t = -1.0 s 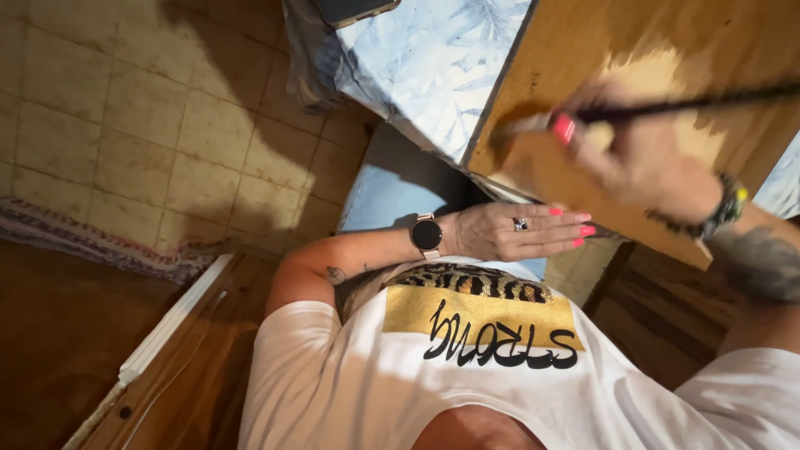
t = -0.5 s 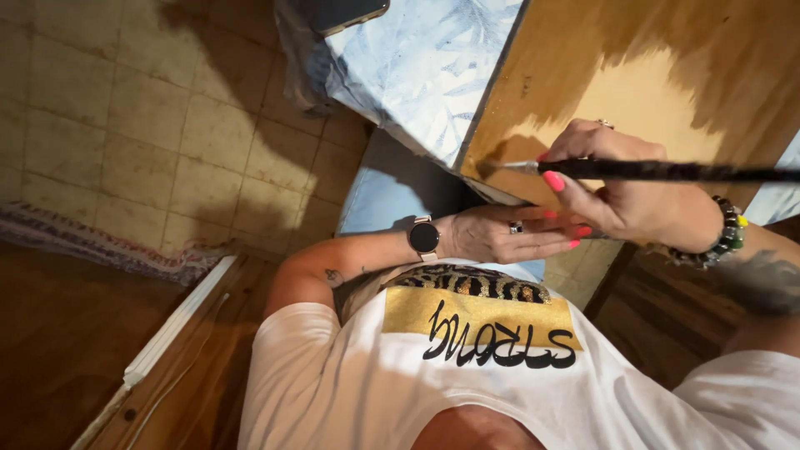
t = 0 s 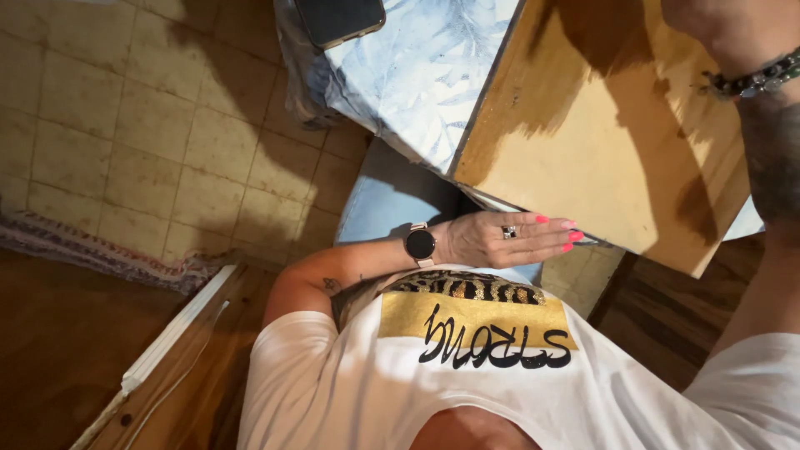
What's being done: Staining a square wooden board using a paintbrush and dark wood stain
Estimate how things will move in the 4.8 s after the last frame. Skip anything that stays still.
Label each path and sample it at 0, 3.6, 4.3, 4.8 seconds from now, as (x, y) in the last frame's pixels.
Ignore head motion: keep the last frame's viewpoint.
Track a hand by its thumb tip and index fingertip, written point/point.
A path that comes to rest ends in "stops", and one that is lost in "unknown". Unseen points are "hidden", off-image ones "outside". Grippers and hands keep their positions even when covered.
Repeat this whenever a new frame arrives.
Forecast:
black-handled paintbrush: hidden outside (754, 112) (728, 178)
left hand: (543, 244)/(571, 251) (538, 244)/(581, 250) stops
right hand: (615, 9)/(615, 12) outside/(737, 22) (635, 135)/(634, 126) (608, 166)/(606, 162)

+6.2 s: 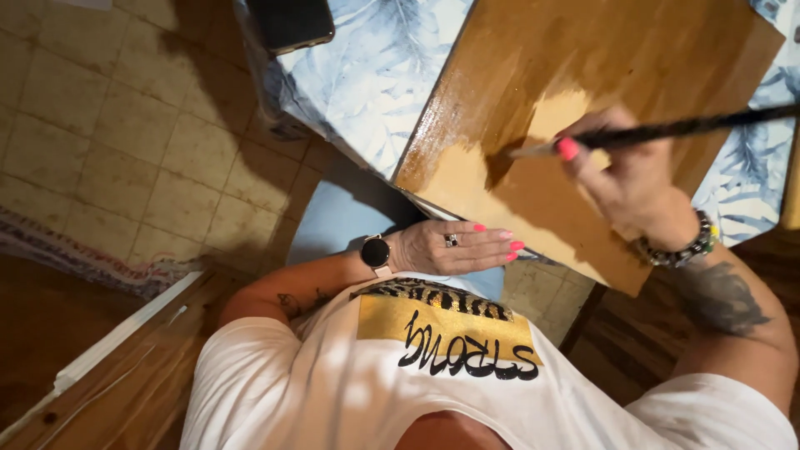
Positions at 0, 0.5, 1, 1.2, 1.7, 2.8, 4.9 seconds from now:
black-handled paintbrush: (662, 129) (661, 157) (682, 139) (681, 113) (700, 109) (718, 91) (704, 26)
left hand: (484, 256)/(516, 255) (484, 252)/(518, 255) (489, 252)/(520, 253) (489, 250)/(522, 253) (492, 249)/(524, 252) (493, 271)/(526, 259) (493, 250)/(524, 253)
right hand: (564, 142)/(562, 139) (582, 130)/(579, 134) (583, 121)/(579, 124) (583, 132)/(580, 134) (600, 132)/(598, 128) (638, 98)/(647, 98) (629, 39)/(629, 40)

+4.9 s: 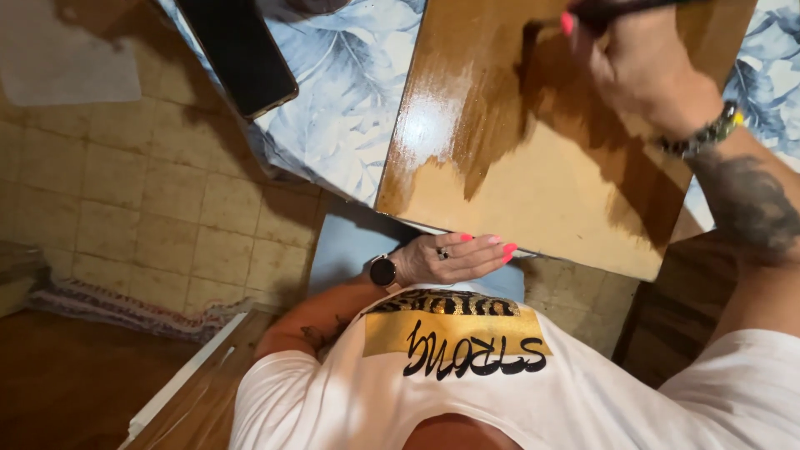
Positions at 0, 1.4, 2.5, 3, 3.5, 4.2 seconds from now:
black-handled paintbrush: (638, 4) hidden (570, 54) (581, 160) (588, 9) hidden
left hand: (479, 256)/(510, 255) (474, 263)/(503, 258) (470, 263)/(500, 256) (482, 255)/(500, 264) (466, 266)/(497, 260) (480, 259)/(502, 262)

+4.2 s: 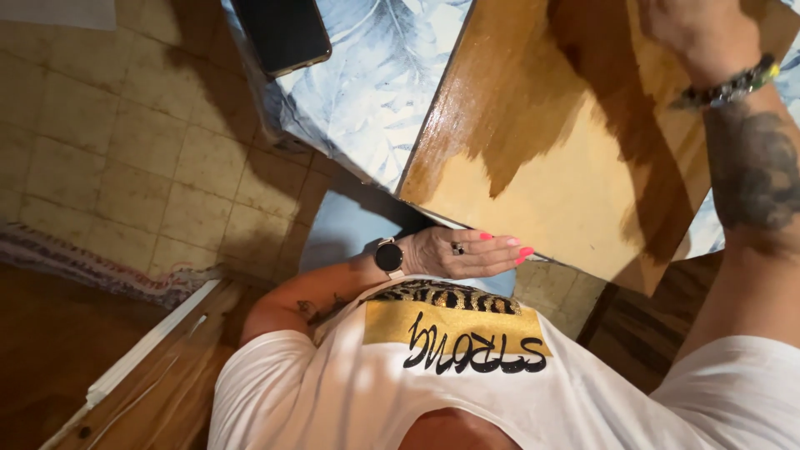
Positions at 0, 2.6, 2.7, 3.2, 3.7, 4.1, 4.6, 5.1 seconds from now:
black-handled paintbrush: hidden hidden hidden hidden (713, 76) (636, 282) (681, 133) (669, 90)
left hand: (500, 256)/(524, 263) (500, 260)/(520, 267) (500, 255)/(521, 267) (503, 258)/(527, 267) (496, 261)/(533, 260) (512, 270)/(534, 269) (500, 280)/(539, 271) (502, 282)/(542, 273)

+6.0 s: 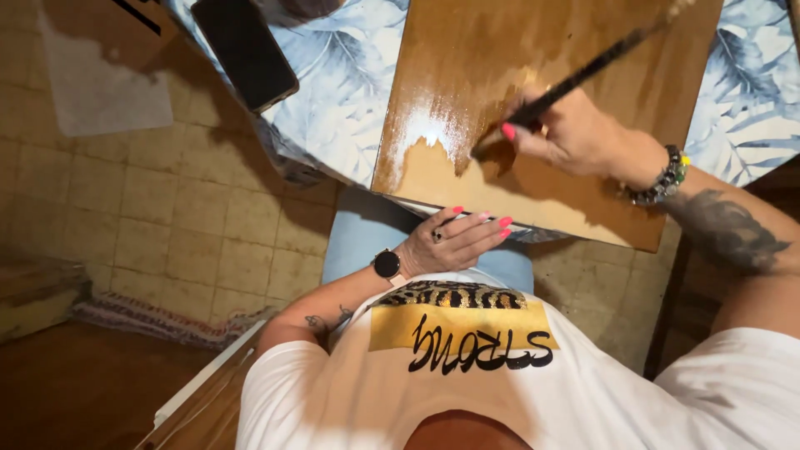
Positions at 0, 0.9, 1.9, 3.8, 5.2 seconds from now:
black-handled paintbrush: (578, 77) (588, 91) (591, 32) (617, 80) (623, 85)
right hand: (502, 130)/(511, 132) (516, 139)/(513, 134) (563, 34)/(586, 55) (559, 111)/(564, 110) (536, 128)/(537, 125)

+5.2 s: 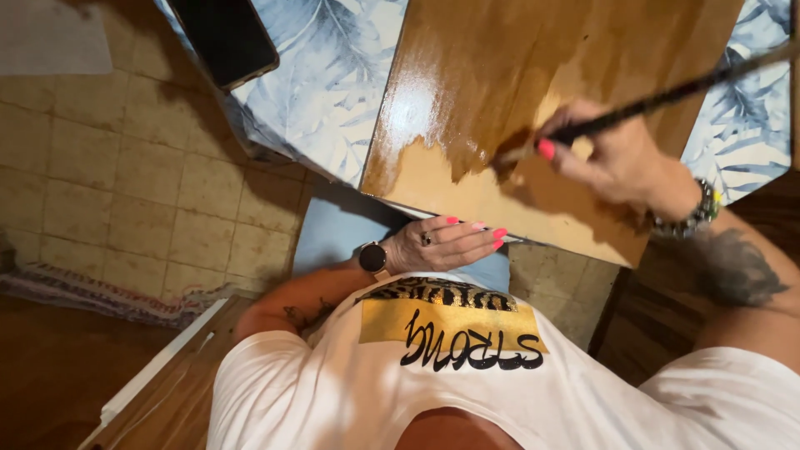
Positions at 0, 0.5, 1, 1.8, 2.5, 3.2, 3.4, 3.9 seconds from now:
black-handled paintbrush: (644, 105) (644, 112) (656, 3) (633, 160) (578, 127) (597, 119) (590, 117) (608, 139)
left hand: (470, 245)/(501, 241) (470, 243)/(499, 241) (467, 244)/(497, 242) (469, 250)/(495, 250) (472, 261)/(499, 256) (471, 267)/(494, 262) stops
right hand: (545, 139)/(545, 135) (548, 118)/(548, 120) (572, 22)/(580, 19) (534, 153)/(537, 154) (515, 160)/(517, 155) (508, 151)/(512, 146) (511, 146)/(515, 139) (534, 165)/(538, 157)

